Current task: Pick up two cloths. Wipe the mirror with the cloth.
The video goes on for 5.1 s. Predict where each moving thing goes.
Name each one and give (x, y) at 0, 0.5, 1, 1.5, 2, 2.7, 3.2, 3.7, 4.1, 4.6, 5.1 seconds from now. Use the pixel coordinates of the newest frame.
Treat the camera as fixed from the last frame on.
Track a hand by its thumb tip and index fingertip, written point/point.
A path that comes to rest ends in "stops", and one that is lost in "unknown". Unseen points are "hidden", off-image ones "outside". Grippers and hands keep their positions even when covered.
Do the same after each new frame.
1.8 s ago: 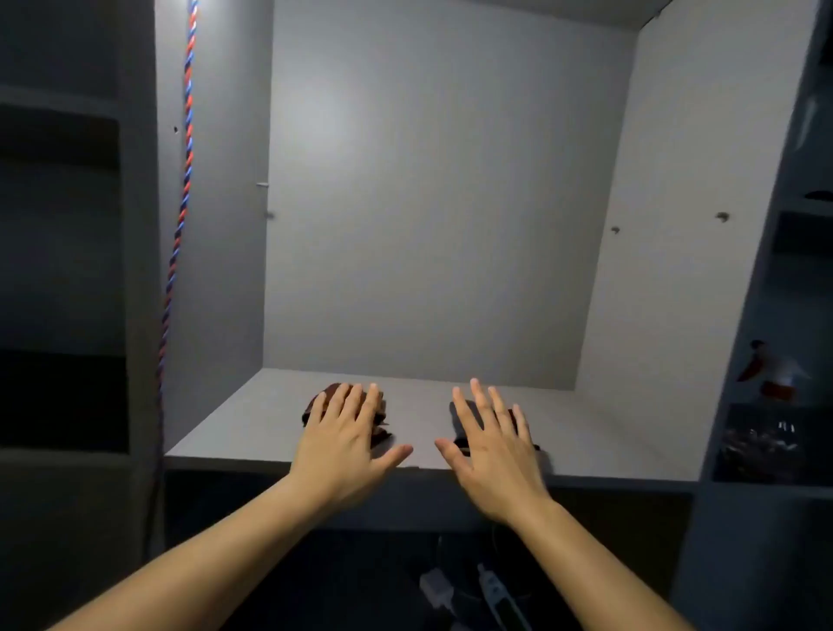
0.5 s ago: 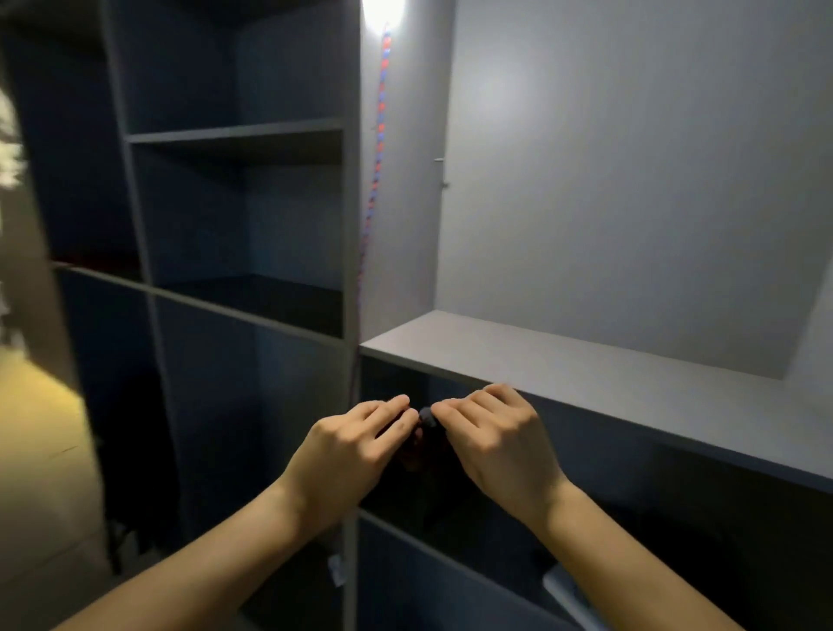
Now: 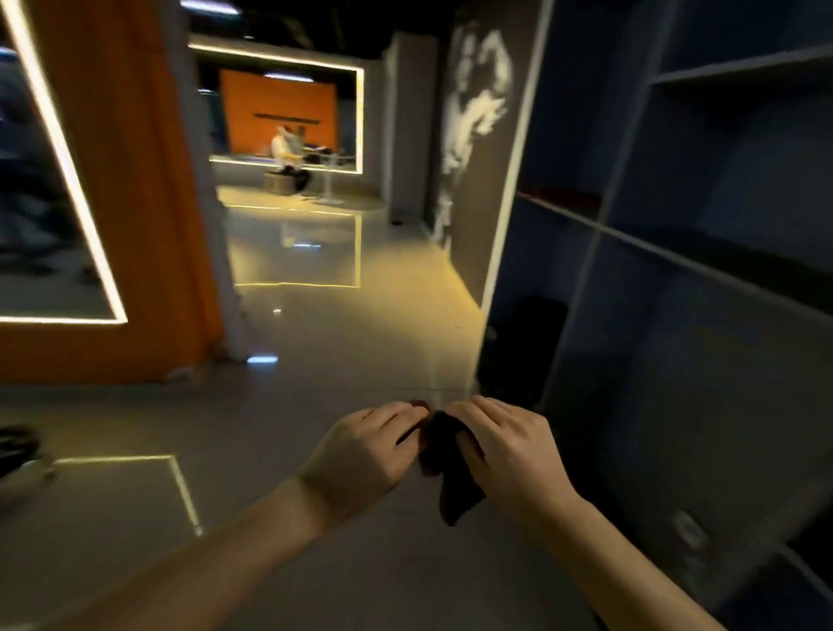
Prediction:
dark red cloth: (424, 440) (151, 393) (56, 320) (94, 333) (95, 387) (95, 387) (95, 387) hidden hidden hidden hidden
dark gray cloth: (456, 468) (81, 355) (38, 252) (39, 238) (50, 271) (24, 266) outside outside outside outside outside
left hand: (414, 433)/(419, 418) (65, 359)/(78, 345) outside (19, 267)/(20, 266) (50, 287)/(56, 294) (14, 259)/(23, 265) outside outside outside outside outside
right hand: (450, 425)/(446, 409) (86, 327)/(73, 324) (36, 232)/(32, 233) (41, 222)/(34, 222) (49, 260)/(51, 259) (32, 260)/(38, 272) (2, 240)/(0, 235) outside outside outside outside

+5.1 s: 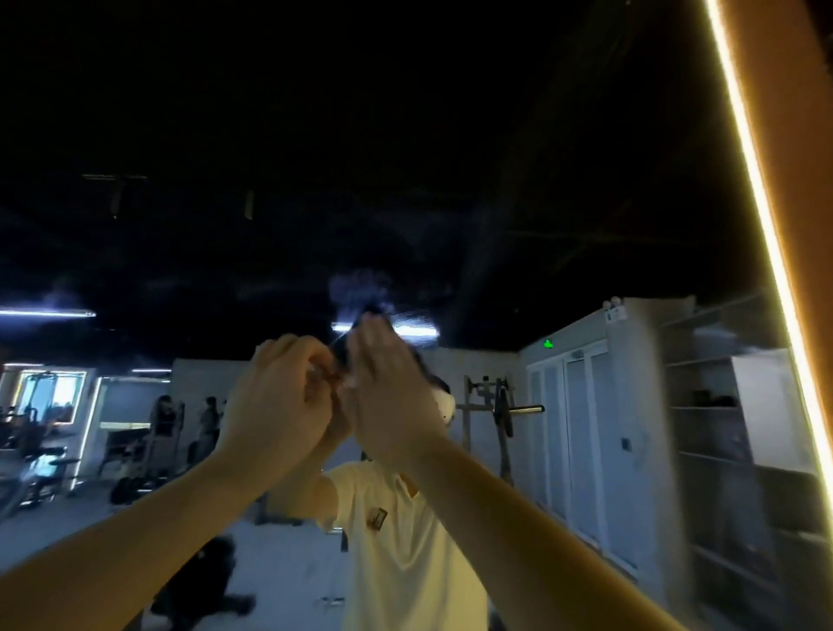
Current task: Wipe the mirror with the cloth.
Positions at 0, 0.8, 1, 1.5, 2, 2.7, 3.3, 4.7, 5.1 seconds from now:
dark gray cloth: (371, 341) (354, 347) (536, 298) (385, 409) (321, 412) (337, 430) (461, 466) (511, 512) outside
left hand: (319, 378)/(331, 366) (318, 370)/(305, 321) (320, 377)/(307, 315) (308, 462)/(284, 397) (298, 477)/(274, 410) (278, 506)/(261, 445) (280, 588)/(251, 504) outside/(260, 604) outside/(263, 606)
right hand: (346, 375)/(361, 322) (381, 383)/(360, 330) (520, 318)/(548, 282) (405, 430)/(388, 387) (316, 454)/(313, 388) (317, 472)/(336, 411) (429, 497)/(470, 450) (493, 544)/(524, 495) outside

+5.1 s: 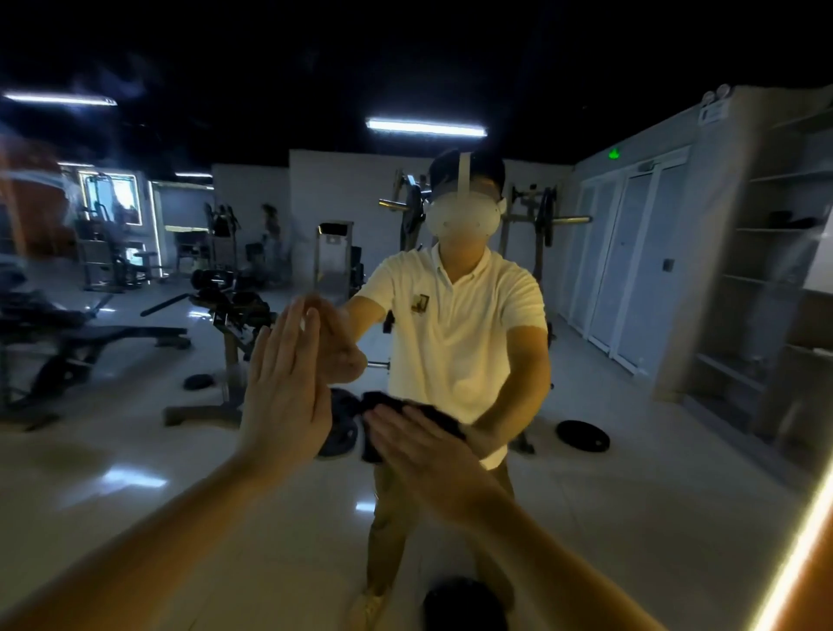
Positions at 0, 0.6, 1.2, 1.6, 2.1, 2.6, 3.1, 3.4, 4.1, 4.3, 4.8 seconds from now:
dark gray cloth: (401, 423) (380, 409) (492, 359) (481, 420) (382, 496) (461, 486) (540, 519) (358, 525) (303, 515) (402, 488) (293, 482)
left hand: (321, 372)/(308, 310) (351, 385)/(329, 327) (351, 439)/(319, 390) (346, 491)/(323, 444) (323, 525)/(302, 473) (341, 549)/(310, 485) (336, 535)/(308, 483) (337, 543)/(310, 483) (280, 555)/(275, 509) (301, 539)/(281, 496) (306, 547)/(282, 498)
right hand: (402, 454)/(378, 422) (371, 444)/(350, 402) (478, 384)/(490, 341) (483, 448)/(478, 408) (380, 510)/(355, 486) (456, 500)/(468, 473) (521, 534)/(554, 498) (370, 538)/(361, 515) (315, 533)/(297, 500) (405, 506)/(392, 477) (303, 493)/(271, 467)

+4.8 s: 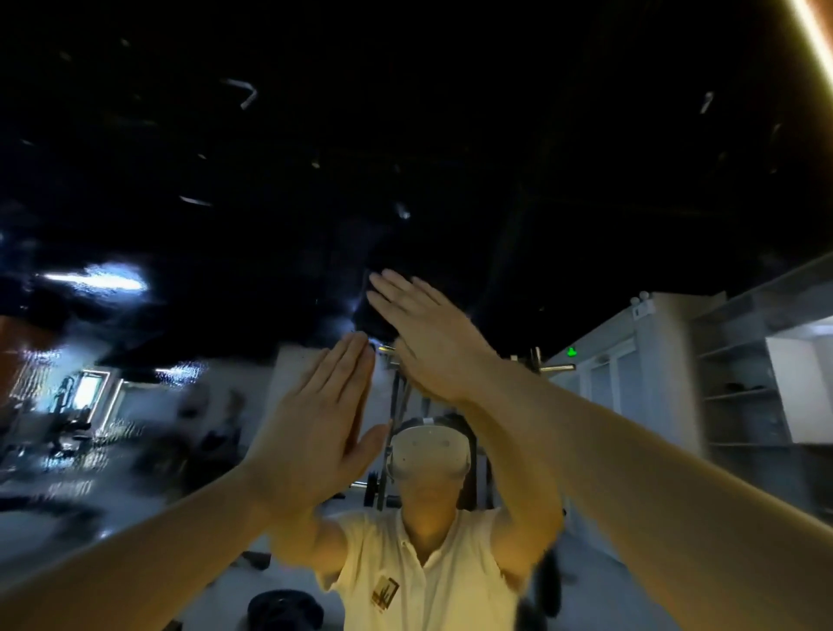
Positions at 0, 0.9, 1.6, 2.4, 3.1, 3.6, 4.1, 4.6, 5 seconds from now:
dark gray cloth: (388, 312) (678, 368) (686, 481) (638, 596) (655, 630) outside (601, 604) outside (488, 496)
left hand: (388, 415)/(364, 346) (424, 477)/(378, 394) (383, 574)/(342, 480) (350, 575)/(342, 478) (371, 630)/(331, 540) outside/(327, 542) outside/(325, 544) outside/(324, 542) outside/(282, 546)
right hand: (394, 336)/(370, 282) (664, 394)/(693, 356) (677, 521)/(699, 465) outside/(655, 583) outside/(671, 625) outside/(713, 626) outside/(606, 599) outside (464, 537)/(490, 474)

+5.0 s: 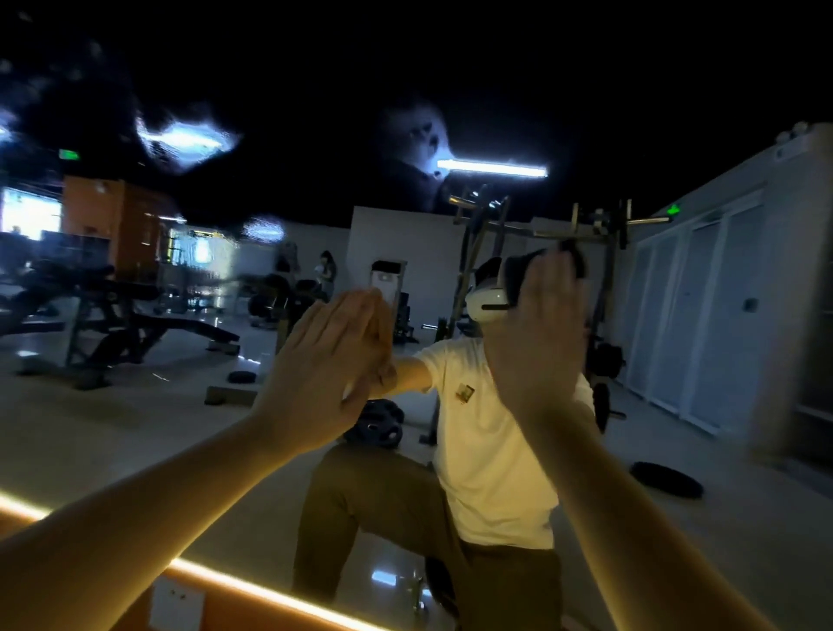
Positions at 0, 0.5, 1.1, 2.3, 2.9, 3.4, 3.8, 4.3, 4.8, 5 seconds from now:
dark gray cloth: (540, 276) (472, 258) (456, 222) (517, 146) (523, 94) (463, 61) (286, 84) (361, 13) outside (291, 99)
left hand: (371, 368)/(367, 300) (267, 362)/(251, 307) (275, 306)/(261, 250) (281, 213)/(260, 162) (289, 184)/(260, 127) (286, 192)/(259, 130) (265, 172)/(243, 121) (263, 180)/(241, 122) (259, 185)/(239, 124) (250, 179)/(233, 123)
right hand: (515, 308)/(545, 257) (476, 291)/(481, 236) (454, 256)/(464, 200) (492, 171)/(535, 131) (501, 114)/(550, 70) (442, 84)/(467, 36) (293, 105)/(278, 53) (352, 46)/outside (447, 25)/outside (291, 138)/(284, 73)

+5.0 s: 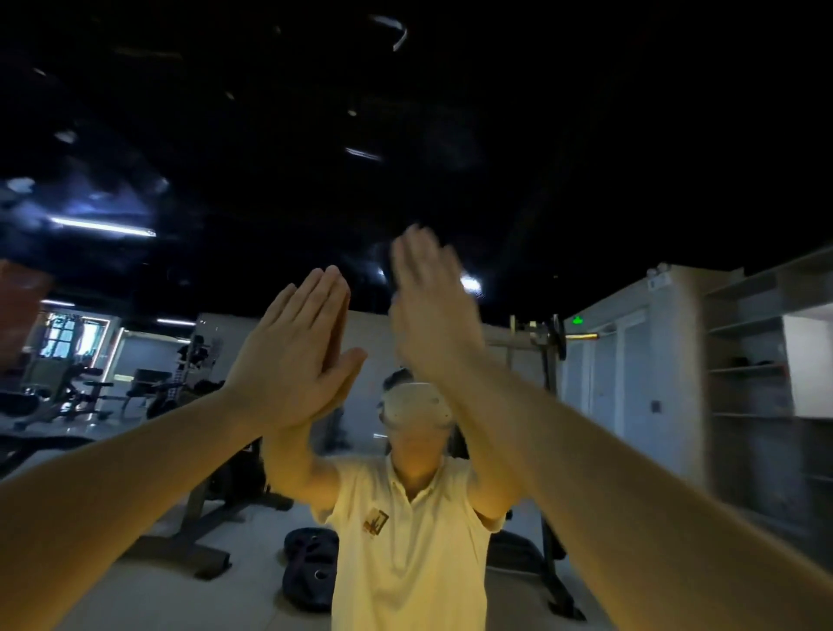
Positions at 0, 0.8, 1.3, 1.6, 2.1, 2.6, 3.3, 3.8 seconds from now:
dark gray cloth: (410, 263) (356, 515) (393, 466) (384, 611) (288, 597) (477, 550) (417, 483) (292, 490)
left hand: (358, 342)/(335, 278) (287, 426)/(286, 360) (249, 530)/(244, 458) (226, 566)/(211, 483) (240, 567)/(219, 485) (233, 577)/(216, 490) (162, 577)/(199, 494) (111, 493)/(122, 418)
right hand: (404, 299)/(405, 238) (375, 562)/(337, 506) (394, 511)/(386, 446) outside/(368, 591) outside/(274, 570) (437, 578)/(481, 528) (385, 502)/(435, 464) (276, 529)/(296, 463)

